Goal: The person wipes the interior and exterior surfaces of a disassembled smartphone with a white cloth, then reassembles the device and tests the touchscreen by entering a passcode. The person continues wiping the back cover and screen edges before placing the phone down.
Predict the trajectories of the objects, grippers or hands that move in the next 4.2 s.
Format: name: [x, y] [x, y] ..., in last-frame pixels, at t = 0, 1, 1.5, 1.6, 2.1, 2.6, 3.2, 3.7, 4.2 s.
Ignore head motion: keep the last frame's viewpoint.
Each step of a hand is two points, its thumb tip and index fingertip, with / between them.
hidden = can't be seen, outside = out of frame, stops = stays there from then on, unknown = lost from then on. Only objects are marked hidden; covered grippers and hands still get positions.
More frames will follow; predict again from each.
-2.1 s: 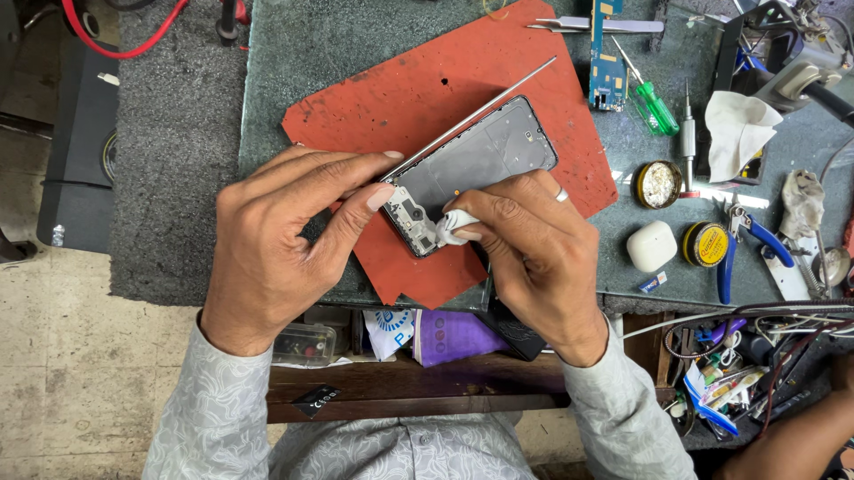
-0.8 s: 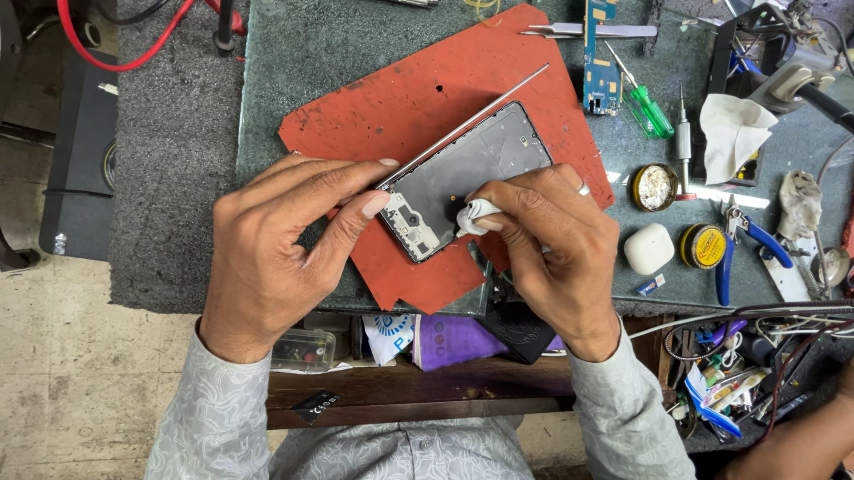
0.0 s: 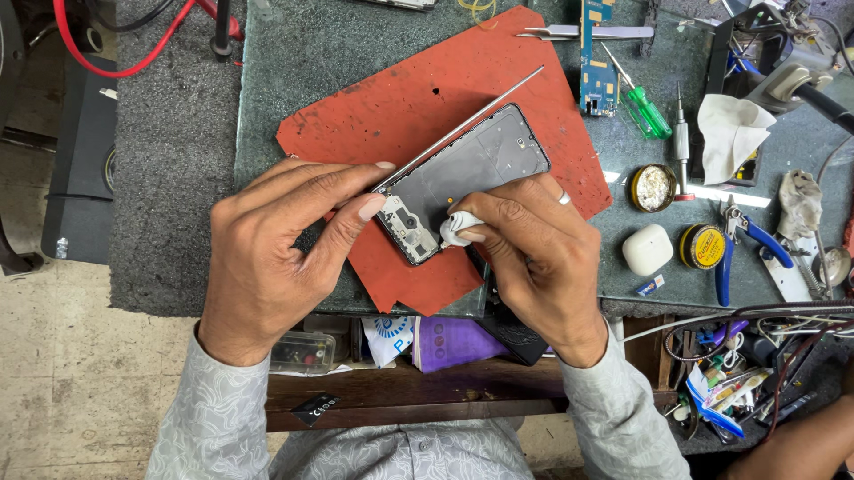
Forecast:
white glue tube: [462, 227] [483, 212] [498, 202] [492, 208] [500, 204] [515, 193] [508, 199] [520, 192] [525, 187]
right hand: [469, 222]/[463, 204] [495, 209]/[485, 193] [504, 199]/[501, 182] [504, 203]/[497, 187] [508, 200]/[507, 184] [520, 191]/[518, 177] [514, 195]/[516, 180] [526, 190]/[526, 174] [531, 185]/[532, 169]

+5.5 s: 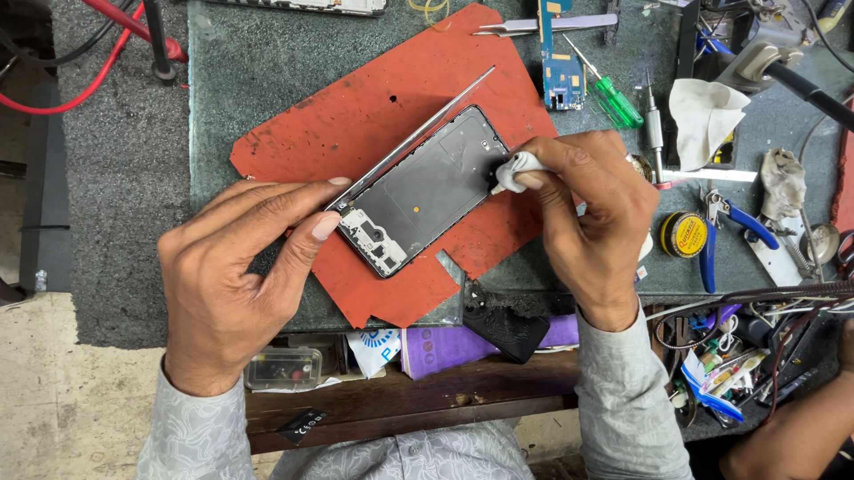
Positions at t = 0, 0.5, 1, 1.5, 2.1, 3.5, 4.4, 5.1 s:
white glue tube: [520, 169] [532, 161] [540, 156] [543, 153] [553, 148] [550, 154] [560, 191] [465, 169]
black phone screen panel: [411, 137] [413, 138] [412, 139] [412, 139] [411, 140] [412, 143] [418, 155] [398, 187]
left hand: [336, 212]/[332, 185] [336, 213]/[332, 186] [339, 214]/[333, 186] [337, 214]/[334, 187] [335, 215]/[332, 188] [338, 217]/[334, 190] [352, 224]/[342, 196] [354, 273]/[370, 237]
right hand: [522, 167]/[524, 155] [532, 159]/[536, 151] [543, 156]/[546, 148] [548, 152]/[551, 144] [555, 148]/[560, 134] [544, 170]/[558, 152] [559, 203]/[574, 194] [467, 181]/[481, 157]

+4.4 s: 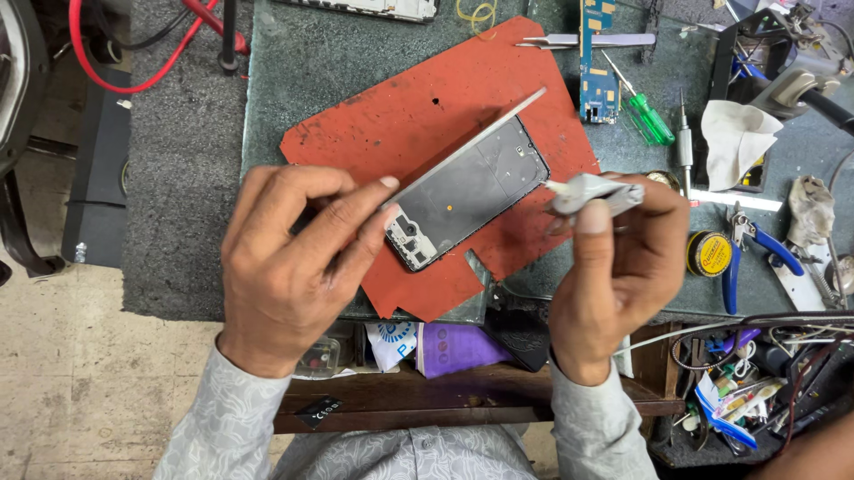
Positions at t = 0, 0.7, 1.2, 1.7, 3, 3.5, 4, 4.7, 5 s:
white glue tube: [594, 195] [524, 169] [526, 50] [573, 81] [616, 144] [438, 179] [419, 184] [405, 193] [396, 198]
black phone screen panel: [462, 149] [438, 179] [437, 171] [439, 167] [446, 186] [428, 203] [417, 208] [410, 212] [405, 217]
left hand: [391, 211]/[387, 182] [387, 259]/[408, 225] [395, 257]/[401, 221] [406, 255]/[411, 228] [417, 279]/[418, 249] [413, 279]/[410, 256] [416, 283]/[411, 262] [425, 277]/[409, 260] [427, 277]/[410, 268]
right hand: [592, 206]/[607, 198] [508, 177]/[525, 154] [490, 37]/[502, 34] [570, 64]/[560, 77] [598, 140]/[600, 128] [438, 168]/[410, 142] [414, 169]/[382, 150] [408, 177]/[369, 162] [414, 187]/[360, 163]

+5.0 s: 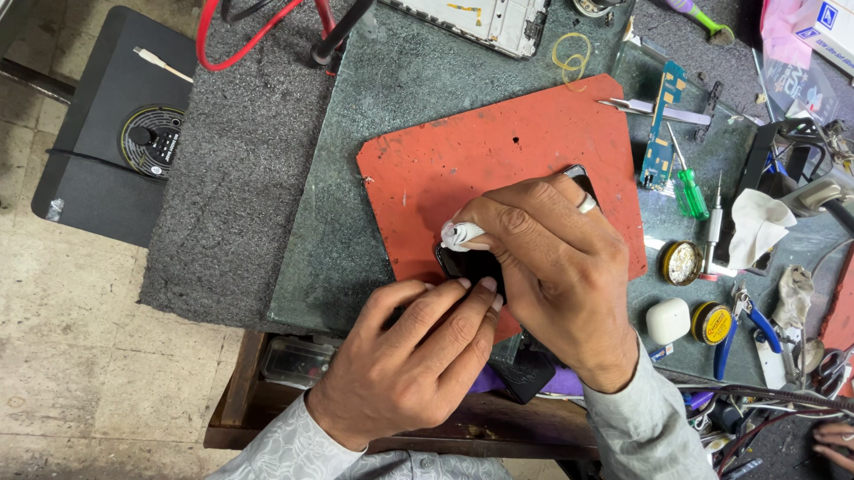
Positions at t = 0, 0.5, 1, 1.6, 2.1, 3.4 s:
white glue tube: [462, 236] [474, 228] [489, 215] [652, 133] stops
black phone screen panel: [486, 264] [496, 262] [506, 256] [535, 248] [532, 249] [532, 254]
left hand: [502, 328]/[482, 316] [487, 332]/[483, 313] [488, 329]/[486, 311] [487, 327]/[496, 308] [490, 336]/[498, 314] [487, 352]/[473, 306]
right hand: [509, 240]/[473, 212] [519, 239]/[481, 207] [534, 218]/[511, 188] [669, 201]/[671, 209] [616, 241]/[615, 240] [606, 242]/[626, 228]

